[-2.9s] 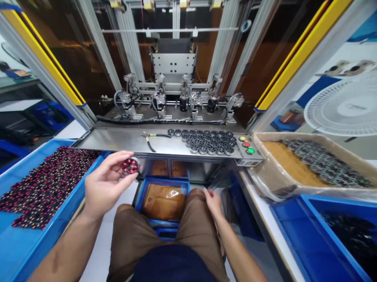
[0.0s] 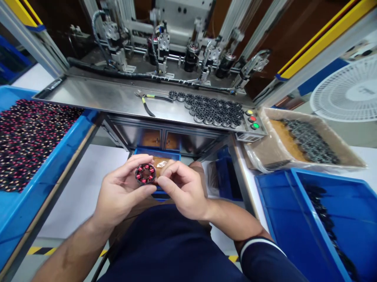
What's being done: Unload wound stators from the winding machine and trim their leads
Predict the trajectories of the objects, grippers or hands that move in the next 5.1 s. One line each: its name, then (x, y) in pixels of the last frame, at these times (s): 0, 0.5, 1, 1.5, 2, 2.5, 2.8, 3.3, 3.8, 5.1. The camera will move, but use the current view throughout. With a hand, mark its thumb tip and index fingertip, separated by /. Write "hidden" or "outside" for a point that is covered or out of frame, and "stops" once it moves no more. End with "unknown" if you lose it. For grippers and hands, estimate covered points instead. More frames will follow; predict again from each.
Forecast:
left hand: (156, 187)/(151, 159) (151, 187)/(144, 167) (152, 188)/(146, 169) (150, 183)/(139, 162) (148, 184)/(141, 165) (150, 182)/(142, 163) (149, 182)/(143, 161) (154, 188)/(160, 168) (157, 182)/(144, 161) (134, 179)/(126, 166)
right hand: (157, 180)/(164, 183) (163, 168)/(163, 176) (161, 163)/(164, 170) (161, 176)/(164, 183) (159, 182)/(161, 184) (158, 186)/(157, 186) (156, 192)/(159, 176) (154, 199)/(155, 195) (165, 181)/(163, 174) (161, 164)/(161, 170)

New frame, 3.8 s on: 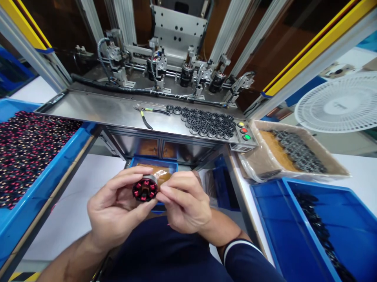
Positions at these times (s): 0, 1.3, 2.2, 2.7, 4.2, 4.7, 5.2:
wound stator with red coils: (145, 190) (146, 183) (149, 187) (148, 190) (152, 187) (153, 203) (152, 196)
left hand: (154, 196)/(143, 178) (133, 195)/(125, 182) (157, 198)/(140, 183) (153, 200)/(134, 182) (149, 194)/(150, 182) (148, 187)/(165, 207) (140, 170)/(166, 203)
right hand: (161, 197)/(160, 191) (158, 180)/(158, 185) (158, 176)/(159, 186) (158, 176)/(159, 187) (161, 196)/(161, 192) (164, 197)/(164, 197) (166, 191)/(164, 195)

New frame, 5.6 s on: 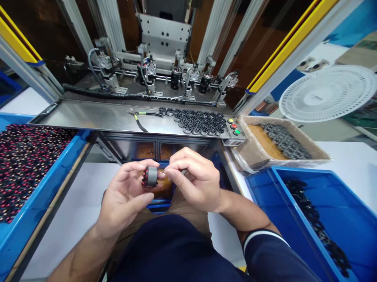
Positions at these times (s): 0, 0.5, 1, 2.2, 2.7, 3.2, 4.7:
wound stator with red coils: (150, 177) (154, 178) (161, 193) (149, 172) (158, 182) (156, 181) (128, 195)
left hand: (152, 192)/(143, 169) (153, 187)/(161, 172) (156, 181)/(173, 204) (151, 187)/(141, 171) (155, 193)/(151, 165) (160, 191)/(157, 168) (129, 204)/(130, 187)
right hand: (167, 171)/(166, 176) (170, 177)/(171, 183) (174, 185)/(174, 189) (164, 183)/(158, 190) (157, 193)/(162, 172) (169, 190)/(170, 190) (152, 191)/(155, 194)

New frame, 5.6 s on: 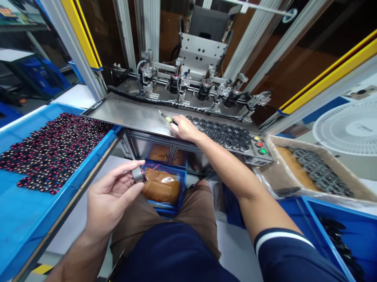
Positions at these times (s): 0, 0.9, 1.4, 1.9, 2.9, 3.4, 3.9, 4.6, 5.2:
wound stator with red coils: (139, 175) (157, 177) (158, 178) (158, 181) (160, 184) (159, 187) (158, 186) (161, 188) (111, 191)
wire cutters with green-black handles: (169, 120) (179, 202) (180, 202) (178, 206) (183, 190) (195, 205) (189, 214) (189, 209) (182, 185)
left hand: (142, 183)/(137, 163) (160, 185)/(158, 166) (161, 185)/(159, 166) (155, 184)/(159, 176) (159, 190)/(161, 184) (157, 194)/(158, 180) (152, 199)/(156, 181) (156, 202)/(162, 182) (111, 197)/(97, 182)
right hand: (173, 123)/(172, 122) (179, 216)/(171, 188) (181, 213)/(172, 189) (181, 219)/(171, 190) (184, 207)/(178, 179) (201, 225)/(186, 192) (201, 240)/(180, 200) (198, 235)/(179, 196) (185, 202)/(176, 177)

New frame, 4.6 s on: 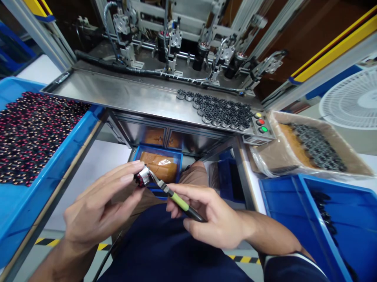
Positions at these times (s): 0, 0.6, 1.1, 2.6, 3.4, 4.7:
wound stator with red coils: (142, 177) (82, 184) outside hidden hidden hidden
wire cutters with green-black handles: (176, 199) (169, 172) (129, 87) hidden hidden hidden
bare steel stator core: hidden hidden hidden hidden (298, 132) (373, 254)
left hand: (140, 192)/(137, 173) (83, 190)/(61, 175) outside unknown
right hand: (187, 224)/(164, 186) (172, 191)/(162, 163) (129, 94)/(128, 84) (321, 256)/(317, 237) (328, 261)/(311, 244) outside

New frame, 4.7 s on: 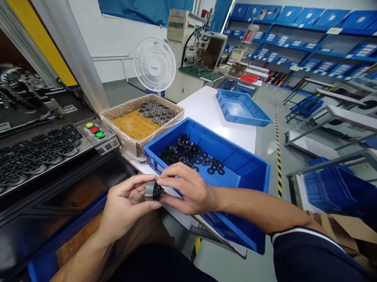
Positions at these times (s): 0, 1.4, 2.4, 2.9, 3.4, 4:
bare steel stator core: (150, 190) (144, 188) (150, 195) (147, 196) (147, 199) (147, 200)
black plastic stator end cap: (158, 191) (146, 192) hidden hidden hidden hidden
black plastic stator end cap: hidden (187, 142) (156, 194) (155, 195) (154, 200) (155, 202)
left hand: (161, 205)/(156, 177) (147, 196)/(149, 179) (161, 207)/(157, 180) (161, 206)/(154, 181) (159, 216)/(156, 185) (158, 217)/(157, 186)
right hand: (161, 198)/(157, 185) (179, 149)/(178, 145) (160, 190)/(158, 190) (158, 204)/(153, 189) (158, 208)/(155, 194) (157, 211)/(156, 195)

